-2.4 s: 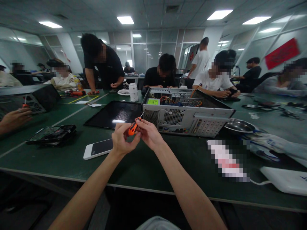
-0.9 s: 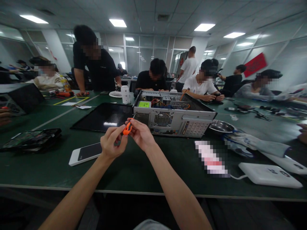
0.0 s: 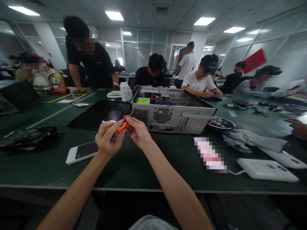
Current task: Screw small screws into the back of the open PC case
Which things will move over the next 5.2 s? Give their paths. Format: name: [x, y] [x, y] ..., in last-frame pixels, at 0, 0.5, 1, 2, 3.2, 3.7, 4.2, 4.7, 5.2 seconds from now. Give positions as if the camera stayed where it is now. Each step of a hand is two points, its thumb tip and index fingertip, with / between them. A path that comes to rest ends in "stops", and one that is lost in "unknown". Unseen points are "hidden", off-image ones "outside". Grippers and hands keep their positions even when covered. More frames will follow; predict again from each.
left hand: [122, 130]/[120, 124] [124, 131]/[117, 121] [126, 131]/[122, 123] [125, 131]/[124, 123] [126, 131]/[121, 127] [125, 132]/[123, 124] [127, 134]/[126, 126] [128, 132]/[122, 127] [128, 133]/[127, 128]

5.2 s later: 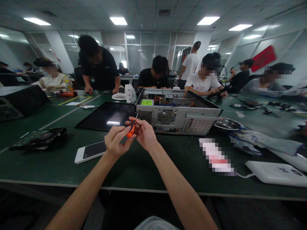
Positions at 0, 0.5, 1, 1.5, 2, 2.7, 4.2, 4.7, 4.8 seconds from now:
left hand: [133, 134]/[132, 129] [133, 135]/[136, 129] [133, 132]/[131, 125] [129, 134]/[130, 125] [129, 133]/[124, 125] [127, 132]/[129, 127] [131, 135]/[127, 127] stops

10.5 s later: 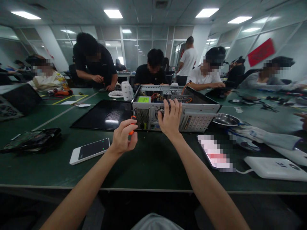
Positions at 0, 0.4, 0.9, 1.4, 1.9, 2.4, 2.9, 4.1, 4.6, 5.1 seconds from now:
left hand: [135, 133]/[136, 127] [135, 127]/[130, 128] [137, 135]/[137, 131] [135, 131]/[140, 126] [130, 130]/[135, 121] [130, 127]/[132, 123] [131, 126]/[131, 122] [132, 130]/[135, 124] [133, 129]/[134, 126] [130, 128]/[130, 120]
right hand: [159, 112]/[163, 100] [160, 112]/[163, 100] [160, 112]/[164, 101] [160, 112]/[164, 101] [155, 112]/[157, 101] stops

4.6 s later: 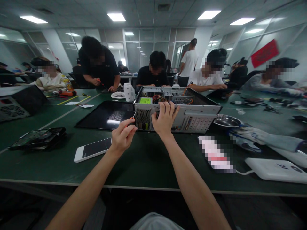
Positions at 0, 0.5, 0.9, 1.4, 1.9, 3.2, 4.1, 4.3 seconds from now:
left hand: [135, 128]/[136, 126] [132, 128]/[132, 120] [136, 127]/[136, 127] [133, 127]/[129, 124] [132, 124]/[131, 116] [131, 123]/[133, 116] [130, 120]/[131, 119] [130, 119]/[131, 117]

